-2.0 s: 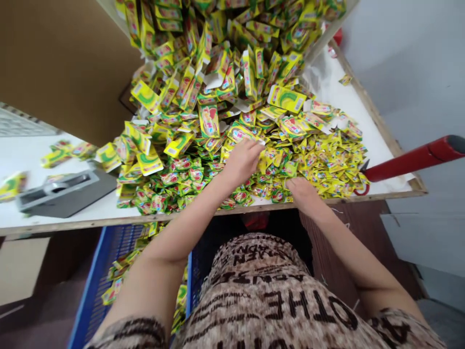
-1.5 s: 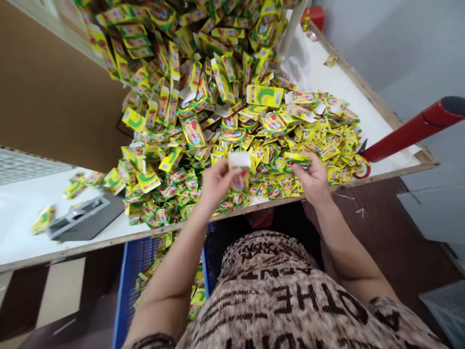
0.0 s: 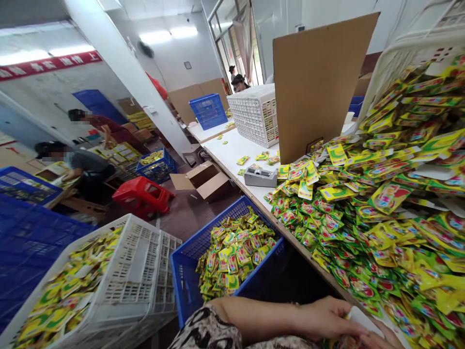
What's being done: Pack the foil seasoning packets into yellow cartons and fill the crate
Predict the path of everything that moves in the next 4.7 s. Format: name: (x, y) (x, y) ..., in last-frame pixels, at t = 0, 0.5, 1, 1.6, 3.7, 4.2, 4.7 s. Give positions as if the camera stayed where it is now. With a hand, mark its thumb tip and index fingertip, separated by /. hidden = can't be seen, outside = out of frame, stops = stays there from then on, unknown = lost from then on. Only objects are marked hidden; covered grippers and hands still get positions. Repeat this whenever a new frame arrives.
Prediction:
yellow carton: (361, 327) outside (353, 344) (348, 342) hidden hidden hidden
left hand: (369, 342)/(374, 343) (378, 339)/(371, 326) (381, 334)/(377, 329) (363, 345)/(367, 341) unknown

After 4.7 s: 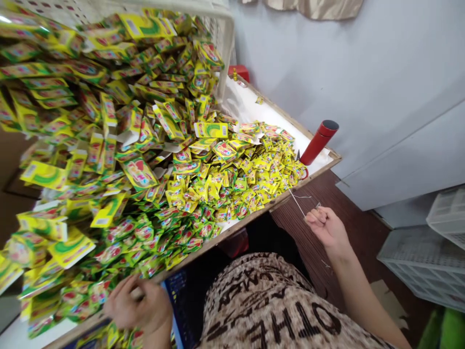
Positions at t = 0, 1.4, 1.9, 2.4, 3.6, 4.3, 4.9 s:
bunch of foil seasoning packets: hidden hidden hidden (230, 216) (247, 202) (218, 212) (231, 218)
left hand: (158, 280)/(156, 269) (199, 229)/(204, 226) (199, 231)/(206, 228) (227, 224)/(224, 222) (244, 214)/(244, 205) (220, 214)/(222, 209) (157, 175)/(122, 171)

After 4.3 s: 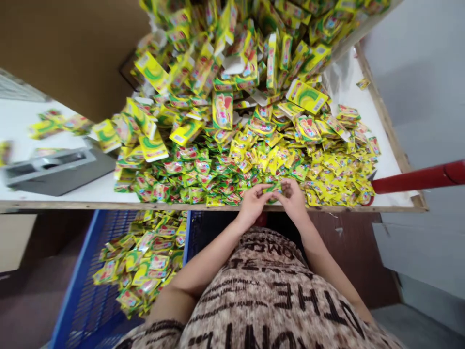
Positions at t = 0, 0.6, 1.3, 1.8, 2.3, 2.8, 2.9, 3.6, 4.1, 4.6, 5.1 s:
yellow carton: (222, 110) (229, 106) (268, 193) (270, 224) (262, 227) (264, 231) (264, 233) (268, 233) (267, 234) (254, 226) hidden
bunch of foil seasoning packets: (272, 189) (279, 201) (287, 186) (276, 211) hidden hidden hidden hidden hidden hidden hidden
left hand: (275, 193)/(276, 188) (240, 122)/(217, 101) (267, 207)/(264, 185) (276, 231)/(272, 219) (272, 241)/(270, 226) (262, 220)/(268, 218) (261, 219)/(270, 219) (268, 219)/(269, 216) (268, 221)/(267, 220) (253, 224)/(253, 214) (177, 246)/(169, 246)
right hand: (274, 193)/(279, 186) (278, 202)/(281, 203) (282, 187)/(285, 191) (276, 213)/(275, 212) (260, 236)/(261, 237) (276, 219)/(273, 214) (275, 222)/(273, 219) (274, 218)/(270, 216) (272, 222)/(271, 221) (293, 185)/(296, 175) (319, 182)/(320, 180)

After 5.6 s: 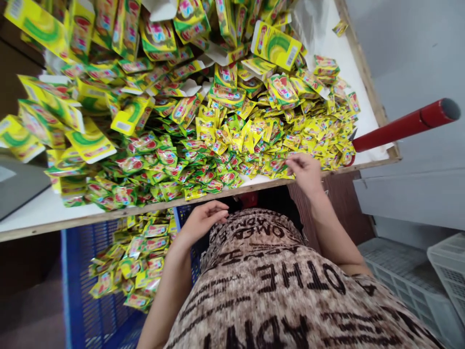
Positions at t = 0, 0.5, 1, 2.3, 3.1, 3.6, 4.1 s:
yellow carton: (282, 89) (282, 89) (282, 89) (265, 95) (254, 194) (251, 210) (252, 215)
bunch of foil seasoning packets: hidden (269, 169) (269, 167) (293, 169) (260, 178) hidden hidden
left hand: (228, 213)/(228, 209) (252, 198)/(253, 195) (262, 175)/(261, 166) (277, 112)/(261, 82) (260, 197)/(257, 191) (253, 207)/(256, 200) (248, 200)/(250, 196)
right hand: (289, 159)/(289, 160) (274, 166)/(266, 163) (272, 165)/(275, 165) (289, 169)/(289, 165) (262, 183)/(254, 178) (261, 197)/(258, 196) (255, 198)/(251, 198)

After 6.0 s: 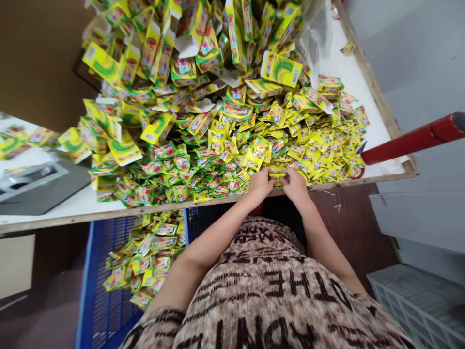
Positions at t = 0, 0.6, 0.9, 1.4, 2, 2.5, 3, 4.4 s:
yellow carton: (236, 111) (237, 112) (248, 119) (256, 215) (257, 222) (255, 218) (257, 218) (251, 222)
bunch of foil seasoning packets: (278, 175) (285, 180) (285, 179) (263, 185) (258, 206) (250, 206) (256, 207) hidden
left hand: (275, 181)/(274, 175) (246, 117)/(239, 117) (243, 117)/(232, 114) (258, 207)/(258, 203) (260, 227)/(254, 201) (266, 226)/(262, 215) (267, 229)/(262, 221) (248, 209)/(248, 207)
right hand: (281, 180)/(281, 174) (283, 181)/(283, 178) (283, 181)/(284, 177) (264, 191)/(263, 186) (258, 211)/(251, 212) (255, 207)/(250, 206) (255, 211)/(256, 206) (254, 208)/(251, 203)

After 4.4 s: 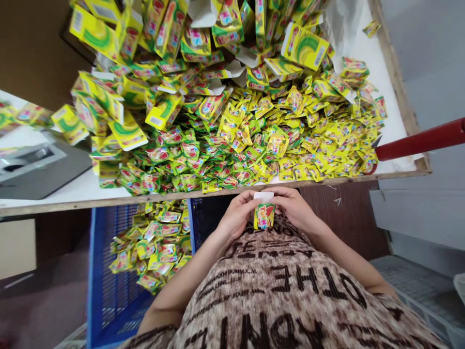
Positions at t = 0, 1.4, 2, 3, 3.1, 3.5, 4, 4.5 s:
yellow carton: (165, 111) (165, 111) (165, 111) (173, 135) (202, 159) (249, 178) (259, 193) (260, 200)
bunch of foil seasoning packets: hidden hidden (254, 159) (254, 164) (251, 166) (269, 157) (266, 176) hidden
left hand: (264, 201)/(262, 199) (148, 219)/(143, 217) (222, 176)/(226, 173) (194, 157)/(173, 138) (213, 175)/(197, 154) (247, 190)/(240, 167) (260, 194)/(263, 186) (266, 204)/(265, 198)
right hand: (269, 200)/(265, 195) (277, 150)/(291, 149) (248, 162)/(257, 154) (245, 164)/(252, 158) (246, 168)/(250, 162) (266, 159)/(271, 148) (266, 171)/(267, 162) (267, 193)/(257, 187)

